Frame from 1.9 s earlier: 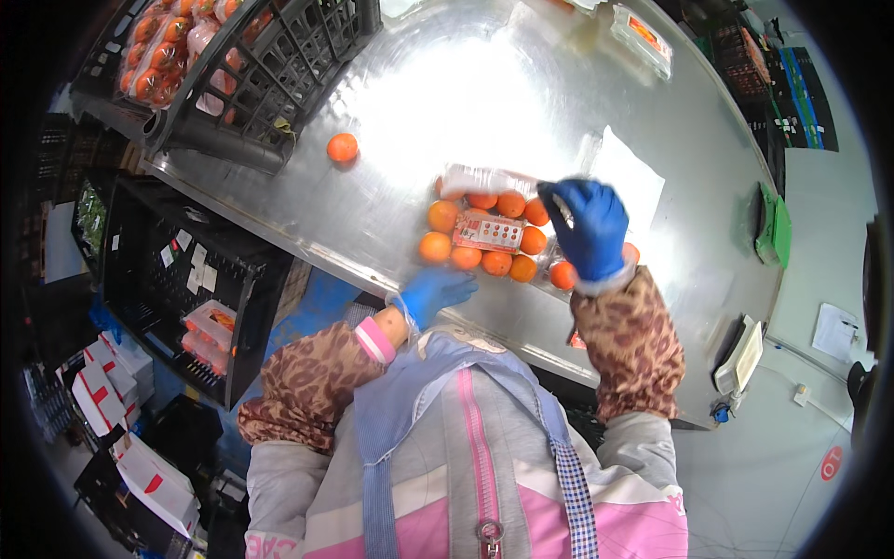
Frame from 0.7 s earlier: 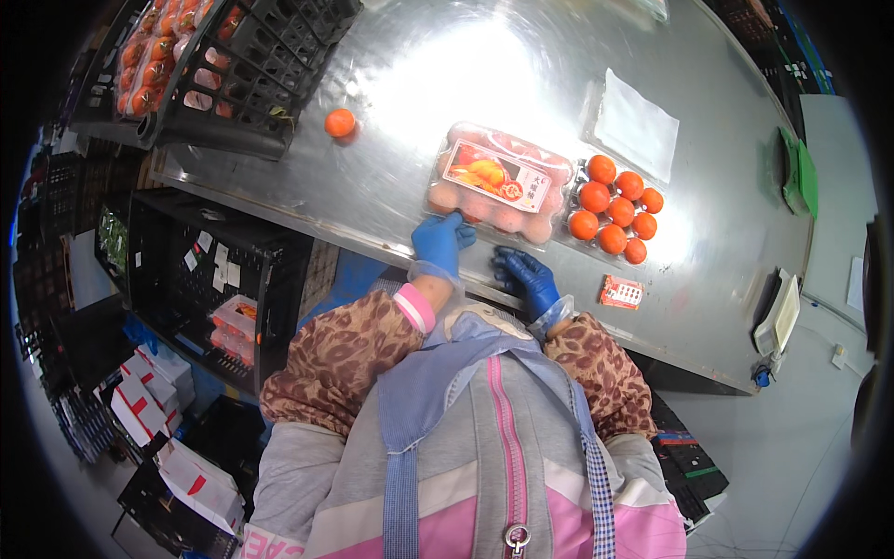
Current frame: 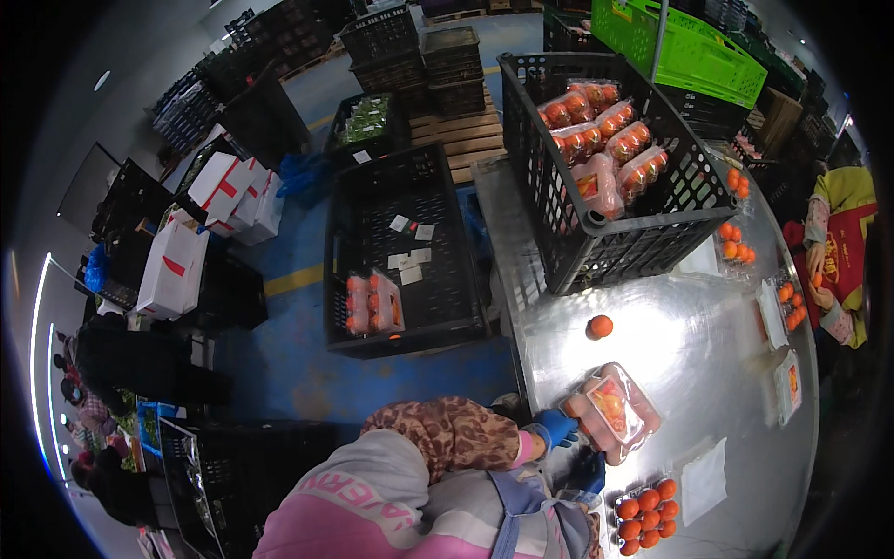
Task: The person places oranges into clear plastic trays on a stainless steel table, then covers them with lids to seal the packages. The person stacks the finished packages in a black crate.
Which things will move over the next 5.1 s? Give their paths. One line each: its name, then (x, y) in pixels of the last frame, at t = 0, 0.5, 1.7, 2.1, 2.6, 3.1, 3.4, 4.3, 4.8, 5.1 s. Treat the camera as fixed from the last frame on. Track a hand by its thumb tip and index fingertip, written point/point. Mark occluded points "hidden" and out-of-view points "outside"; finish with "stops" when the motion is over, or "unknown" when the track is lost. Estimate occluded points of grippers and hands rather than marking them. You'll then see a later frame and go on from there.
left hand: (578, 421)/(578, 425) (570, 388)/(571, 395) (574, 389)/(571, 392) (572, 389)/(566, 390) (572, 391)/(567, 392) (575, 392)/(571, 395) (579, 388)/(574, 392) (586, 381)/(582, 388) (586, 385)/(581, 390) (583, 367)/(589, 371)
right hand: (594, 455)/(590, 449) (624, 457)/(620, 451) (608, 450)/(600, 446) (616, 445)/(608, 445) (585, 430)/(573, 428) (582, 422)/(572, 424) (583, 422)/(572, 422) (583, 433)/(574, 428) (636, 451)/(632, 447) (583, 469)/(575, 467)

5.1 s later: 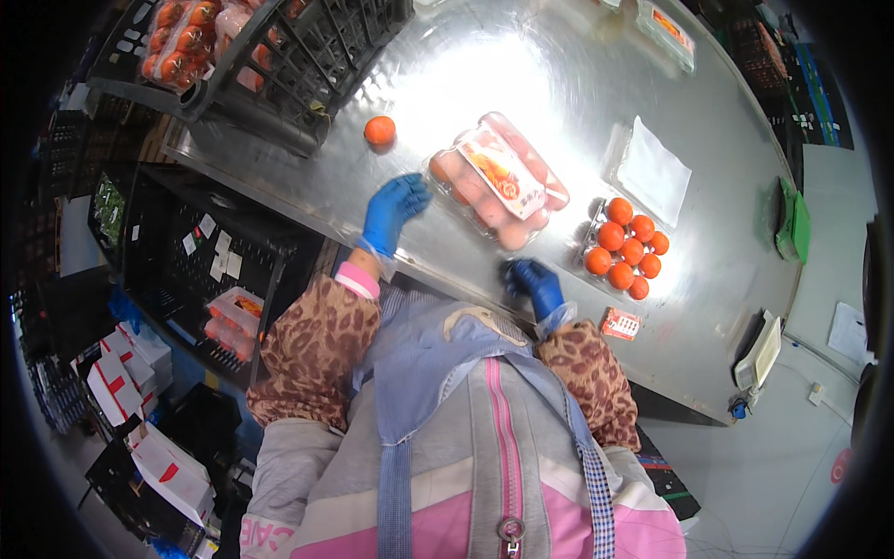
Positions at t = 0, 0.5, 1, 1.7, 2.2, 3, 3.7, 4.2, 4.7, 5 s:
clear plastic clamshell box of oranges with labelled lid: (499, 182) (508, 178) (506, 179) (505, 177) (486, 193) stops
red and white printed card: hidden hidden hidden hidden (495, 202) (545, 252) (526, 281) (523, 275) stops
orange: hidden hidden hidden hidden (478, 228) (478, 228) (478, 228) (479, 231) (482, 230) (456, 195)
left hand: (409, 182)/(420, 178) (445, 176)/(451, 176) (455, 169)/(460, 176) (466, 176)/(465, 181) (438, 215)/(439, 224) (409, 198)/(406, 171) (468, 241)/(489, 224) (473, 243)/(494, 228) (475, 244)/(498, 226) (455, 217)/(456, 181)
right hand: (515, 264)/(507, 267) (458, 198)/(477, 155) (469, 196)/(478, 160) (506, 198)/(507, 146) (624, 120)/(625, 83) (556, 268)/(565, 259) (536, 281)/(550, 264) (534, 272)/(542, 257) (529, 215)/(542, 192) (514, 198)/(527, 172)

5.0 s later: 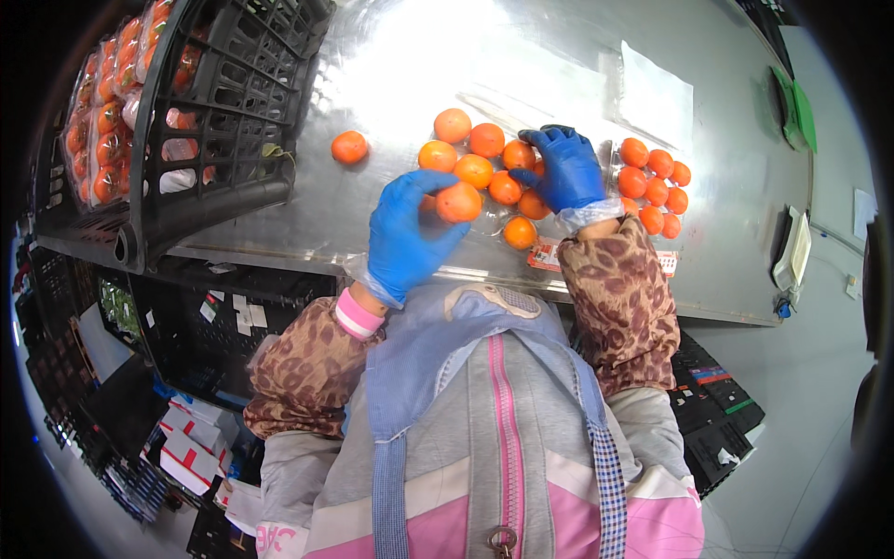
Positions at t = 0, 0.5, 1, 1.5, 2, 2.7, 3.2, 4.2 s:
orange: (458, 203) (392, 180) (366, 176) (432, 168) (521, 160) stops
orange: (518, 155) (519, 155) (501, 210) (490, 219) stops
orange: (451, 126) (451, 126) (451, 126) (451, 126) (451, 126) (451, 125) (451, 125) (431, 116)
left hand: (464, 221)/(452, 183) (401, 197)/(375, 165) (374, 188)/(350, 161) (443, 190)/(417, 149) (507, 174)/(527, 152) (478, 107)/(491, 75) (451, 137)/(449, 107) (404, 120)/(435, 115)
right hand: (518, 171)/(524, 138) (520, 168)/(526, 140) (508, 226)/(510, 186) (500, 235)/(502, 199) (566, 222)/(568, 205) (559, 213)/(557, 197) (559, 206)/(556, 193) (512, 201)/(506, 169)

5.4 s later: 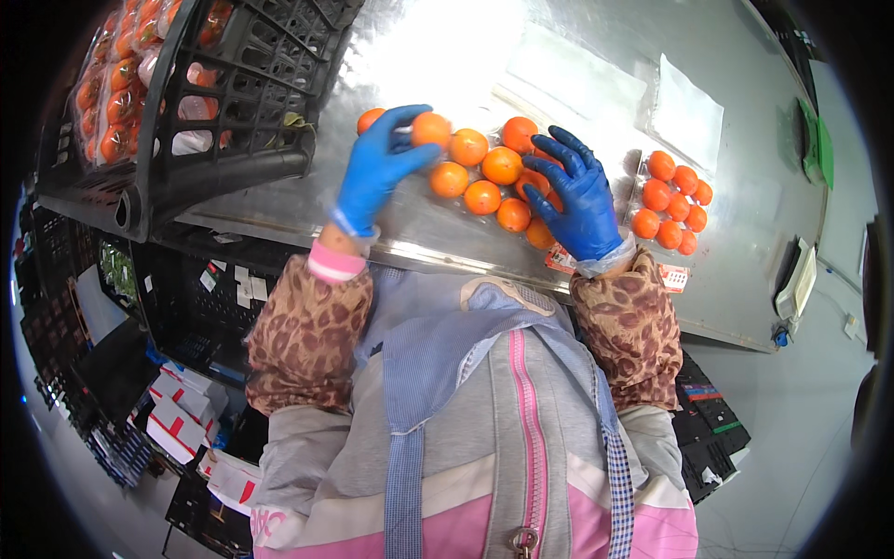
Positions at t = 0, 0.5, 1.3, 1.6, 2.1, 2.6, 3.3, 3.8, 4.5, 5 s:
orange: (430, 133) (490, 114) (490, 125) stops
yellowish orange: (448, 180) (448, 180) (448, 180) (448, 179) (445, 174) (439, 175) (530, 190) (534, 186) stops
orange: (532, 186) (532, 186) (532, 186) (532, 186) (532, 186) (532, 186) (591, 192) (605, 197) (528, 187) (448, 180)
left hand: (431, 145)/(427, 114) (485, 123)/(485, 94) (449, 201)/(450, 162) (444, 199)/(448, 160) (448, 192)/(436, 153) (442, 194)/(428, 154) (524, 212)/(539, 172) (521, 196)/(537, 173) (429, 142)/(424, 121) (426, 177)/(433, 170)
right hand: (532, 189)/(531, 160) (609, 183)/(611, 166) (620, 189)/(623, 172) (612, 190)/(614, 174) (534, 205)/(548, 173) (530, 197)/(550, 161) (588, 206)/(601, 187) (601, 211)/(615, 190) (526, 205)/(538, 172) (452, 188)/(458, 155)

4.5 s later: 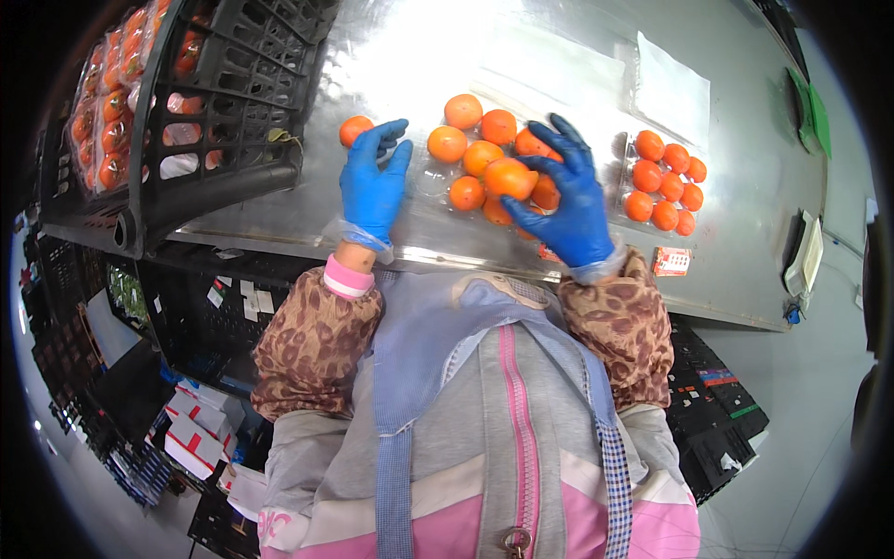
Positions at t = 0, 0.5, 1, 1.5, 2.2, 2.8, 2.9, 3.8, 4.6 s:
red and white printed card: (550, 253) (550, 253) (550, 253) (550, 253) (572, 251) (581, 266) (589, 274) (503, 187) (503, 187)
orange: (508, 179) (432, 180) (443, 203) stops
left hand: (410, 145)/(403, 125) (412, 179)/(420, 172) (417, 191)/(419, 188) (431, 206)/(423, 192) (430, 203)/(426, 194) (423, 201)/(417, 185) (424, 192)/(404, 167) (412, 159)/(409, 145) (456, 84)/(442, 85)
right hand: (509, 198)/(518, 163) (438, 188)/(440, 155) (501, 153)/(510, 119) (591, 244)/(599, 222) (573, 258)/(592, 222) (583, 273)/(595, 258) (586, 289)/(593, 273) (564, 176)/(576, 170) (519, 99)/(515, 88)

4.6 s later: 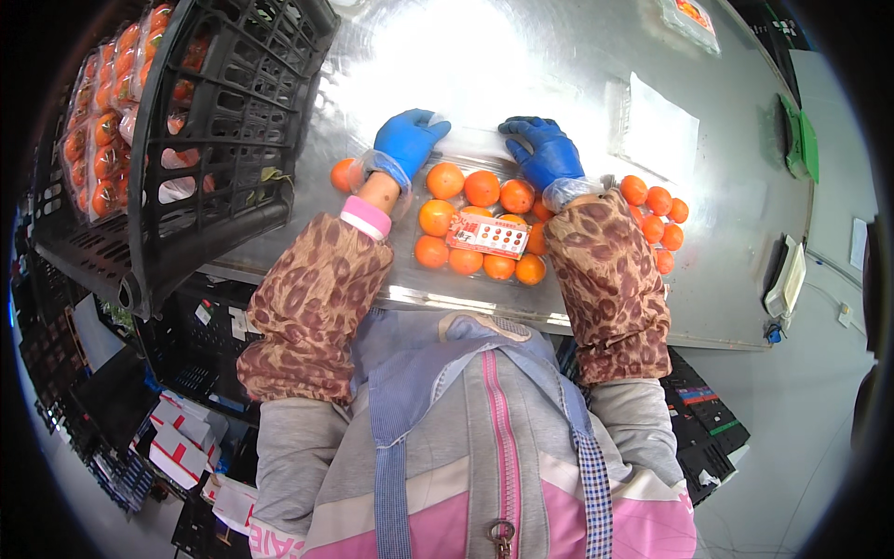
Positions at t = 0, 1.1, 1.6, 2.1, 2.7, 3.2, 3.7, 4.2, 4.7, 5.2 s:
clear plastic clamshell box of oranges with labelled lid: (489, 224) (490, 225) (494, 220) (490, 215) (492, 210) (494, 193) stops
left hand: (447, 123)/(433, 121) (441, 146)/(422, 128) (395, 254)/(391, 243) (445, 260)/(455, 258) (448, 247)/(452, 246) (454, 232)/(456, 233) (454, 230)/(456, 228) (453, 225)/(457, 224) (445, 225)/(450, 227) (444, 233)/(446, 233)
right hand: (508, 141)/(505, 129) (569, 83)/(569, 75) (517, 280)/(508, 273) (505, 285)/(486, 269) (507, 281)/(494, 272) (523, 246)/(517, 240) (523, 244)/(516, 242) (549, 259)/(538, 243) (542, 221)/(542, 218) (548, 222)/(542, 221)

